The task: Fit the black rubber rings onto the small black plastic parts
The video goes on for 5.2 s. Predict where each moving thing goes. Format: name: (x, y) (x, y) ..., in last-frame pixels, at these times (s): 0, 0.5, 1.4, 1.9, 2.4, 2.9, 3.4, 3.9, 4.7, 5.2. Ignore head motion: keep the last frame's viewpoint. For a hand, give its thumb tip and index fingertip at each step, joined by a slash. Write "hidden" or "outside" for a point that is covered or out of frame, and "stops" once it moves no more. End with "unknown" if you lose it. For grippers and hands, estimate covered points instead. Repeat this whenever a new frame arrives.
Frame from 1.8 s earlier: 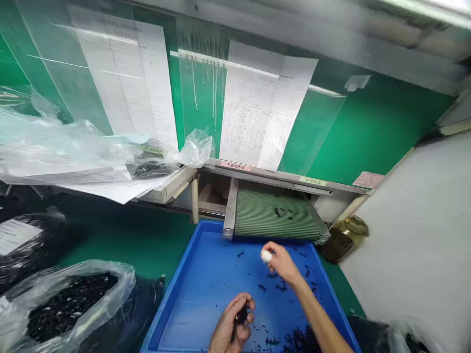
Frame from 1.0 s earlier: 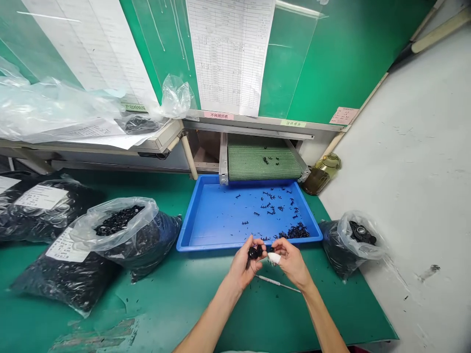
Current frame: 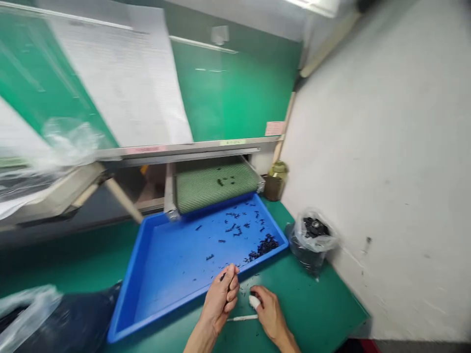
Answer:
thin metal trimming tool: (244, 318) (244, 318) hidden hidden hidden hidden (254, 319) (256, 305) (259, 323) (246, 217)
small round black part: (253, 293) (249, 294) (239, 297) (213, 316) (208, 336) (195, 339) (194, 336) (202, 330) (210, 304) (217, 270)
left hand: (235, 263)/(237, 271) (340, 214)/(332, 213) (237, 296)/(239, 296) (210, 313)/(217, 310) (206, 344)/(214, 323) (196, 345)/(203, 331) (193, 337)/(202, 325) (200, 332)/(209, 321) (209, 304)/(216, 300) (217, 270)/(216, 271)
right hand: (257, 299)/(247, 292) (264, 297)/(255, 288) (248, 305)/(242, 295) (255, 320)/(243, 321) (244, 335)/(222, 330) (237, 334)/(216, 335) (228, 329)/(208, 330) (235, 323)/(212, 323) (223, 309)/(213, 304) (248, 220)/(246, 221)

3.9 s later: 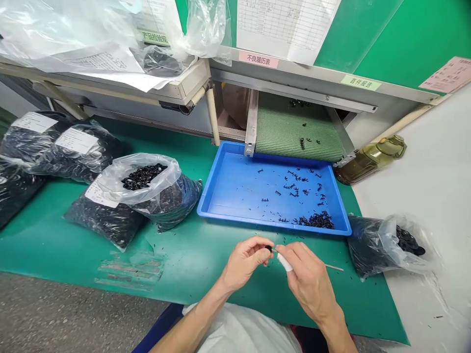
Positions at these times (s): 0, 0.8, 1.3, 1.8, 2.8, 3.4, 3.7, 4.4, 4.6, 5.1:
thin metal trimming tool: (328, 266) (308, 276) (309, 184) (300, 197) (351, 258) (346, 261) (346, 261) (337, 250) (318, 271) hidden
small round black part: (269, 249) (272, 234) (281, 213) hidden hidden hidden hidden hidden hidden hidden
small round black part: hidden hidden hidden (291, 191) (290, 233) (286, 229) (286, 230) (286, 229) (281, 220) (277, 202)
left hand: (270, 251)/(274, 247) (273, 235)/(275, 234) (282, 213)/(279, 213) (283, 193)/(287, 196) (290, 235)/(288, 228) (285, 229)/(281, 226) (287, 231)/(286, 225) (286, 231)/(286, 227) (282, 220)/(281, 217) (279, 203)/(277, 202)
right hand: (296, 263)/(275, 249) (279, 244)/(270, 235) (312, 185)/(308, 185) (296, 194)/(288, 191) (314, 248)/(295, 241) (305, 244)/(291, 238) (309, 246)/(293, 237) (301, 240)/(289, 240) (290, 234)/(281, 228) (297, 201)/(288, 195)

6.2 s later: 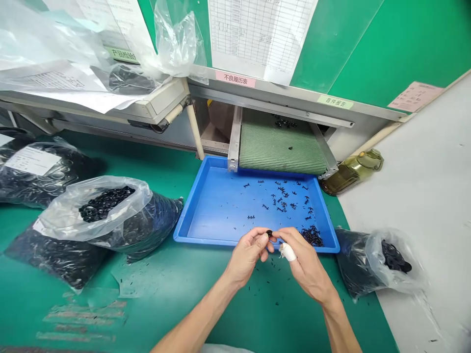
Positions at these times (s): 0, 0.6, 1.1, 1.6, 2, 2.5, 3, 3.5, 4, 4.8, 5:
thin metal trimming tool: hidden hidden hidden (342, 293) (330, 289) (311, 261) (295, 238) (282, 218) (300, 234) (337, 269) (336, 263)
small round black part: (269, 233) (272, 257) (273, 250) (273, 249) (271, 251) (257, 232) hidden hidden hidden hidden hidden
small round black part: (290, 148) (290, 148) (290, 148) (290, 148) (290, 148) (290, 148) (284, 173) (278, 201) (271, 232) (272, 236) (271, 236)
left hand: (269, 235)/(271, 234) (269, 251)/(273, 265) (271, 251)/(274, 243) (273, 251)/(271, 245) (269, 250)/(266, 249) (259, 232)/(255, 231) (251, 223)/(250, 221) (269, 216)/(267, 218) (273, 229)/(275, 229) (273, 233)/(277, 232) (272, 234)/(277, 234)
right hand: (288, 247)/(271, 235) (285, 262)/(268, 255) (295, 261)/(277, 245) (292, 264)/(279, 257) (285, 264)/(273, 259) (291, 225)/(283, 217) (298, 154)/(291, 151) (275, 221)/(271, 225) (292, 245)/(276, 235) stops

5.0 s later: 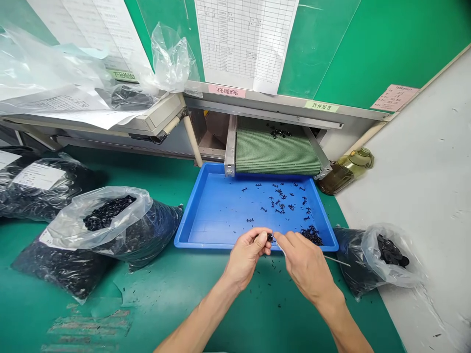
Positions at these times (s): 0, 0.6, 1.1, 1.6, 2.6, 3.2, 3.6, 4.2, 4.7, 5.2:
thin metal trimming tool: (330, 258) (301, 173) (290, 140) (297, 160) (326, 237) (327, 249) (328, 258) (324, 238) hidden hidden
small round black part: (269, 237) (262, 220) hidden hidden hidden hidden hidden hidden hidden hidden
small round black part: hidden hidden hidden hidden (269, 217) (272, 230) (269, 229) (268, 232) (265, 220) hidden
left hand: (267, 233)/(272, 233) (262, 218)/(263, 217) (246, 214)/(246, 213) (247, 193)/(251, 195) (267, 212)/(267, 217) (271, 225)/(271, 229) (269, 222)/(270, 228) (268, 225)/(268, 235) (265, 216)/(264, 222) (249, 211)/(250, 211)
right hand: (291, 246)/(274, 236) (274, 228)/(265, 223) (291, 144)/(287, 143) (273, 163)/(266, 162) (291, 230)/(275, 222) (280, 233)/(272, 235) (289, 242)/(274, 231) (290, 239)/(277, 239) (271, 231)/(264, 228) (287, 155)/(282, 155)

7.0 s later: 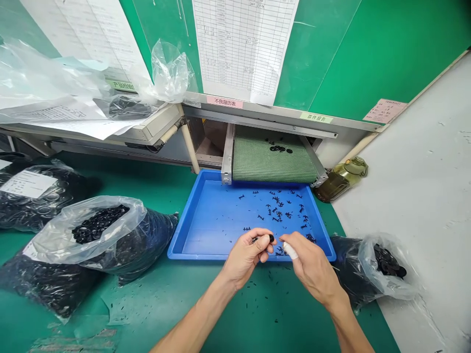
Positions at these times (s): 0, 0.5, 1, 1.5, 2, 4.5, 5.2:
thin metal trimming tool: hidden hidden (333, 284) (326, 257) hidden hidden (378, 284)
small round black part: (271, 238) (270, 248) (265, 249) (266, 253) (262, 239) hidden hidden
left hand: (270, 237)/(271, 236) (267, 239)/(272, 246) (266, 242)/(269, 251) (267, 247)/(264, 258) (263, 234)/(265, 238) (285, 171)/(284, 167) (306, 233)/(305, 229)
right hand: (291, 248)/(278, 241) (276, 249)/(269, 250) (290, 259)/(273, 247) (290, 257)/(279, 262) (278, 248)/(270, 239) (310, 243)/(296, 224) (326, 252)/(308, 236)

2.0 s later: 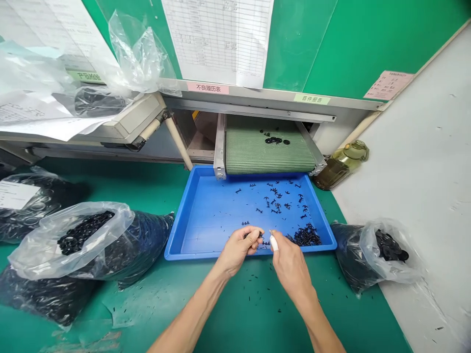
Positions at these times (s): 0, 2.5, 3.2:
left hand: (262, 229)/(264, 232) (282, 161)/(280, 157) (306, 228)/(304, 223)
right hand: (278, 242)/(270, 233) (312, 234)/(296, 216) (329, 246)/(309, 230)

